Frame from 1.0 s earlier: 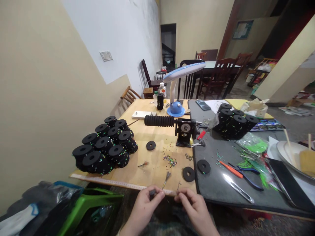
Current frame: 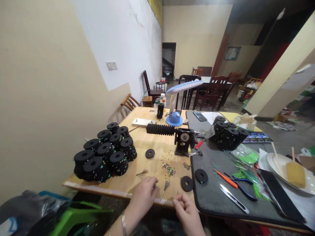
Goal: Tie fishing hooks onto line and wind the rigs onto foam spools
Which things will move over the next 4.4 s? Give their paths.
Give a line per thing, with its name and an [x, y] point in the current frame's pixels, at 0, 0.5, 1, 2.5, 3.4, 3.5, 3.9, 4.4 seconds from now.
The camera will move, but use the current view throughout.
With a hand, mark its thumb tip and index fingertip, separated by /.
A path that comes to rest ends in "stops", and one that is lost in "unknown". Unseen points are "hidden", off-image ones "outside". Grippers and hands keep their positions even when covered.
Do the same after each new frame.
gray wire-loop bundle of line stoppers: [154, 190] [155, 176] stops
gray wire-loop bundle of line stoppers: [166, 186] [166, 186] [172, 188] [169, 203] [163, 212] stops
left hand: [155, 187]/[159, 186] [162, 188]/[166, 189] [169, 190]/[169, 195] [176, 205]/[172, 206] [169, 211]/[165, 216] stops
right hand: [173, 198]/[176, 206] [178, 199]/[179, 207] [180, 199]/[180, 208] [175, 202]/[175, 209] [167, 219]/[170, 227] [167, 221]/[170, 228] [169, 226]/[171, 227] [168, 216]/[171, 224]

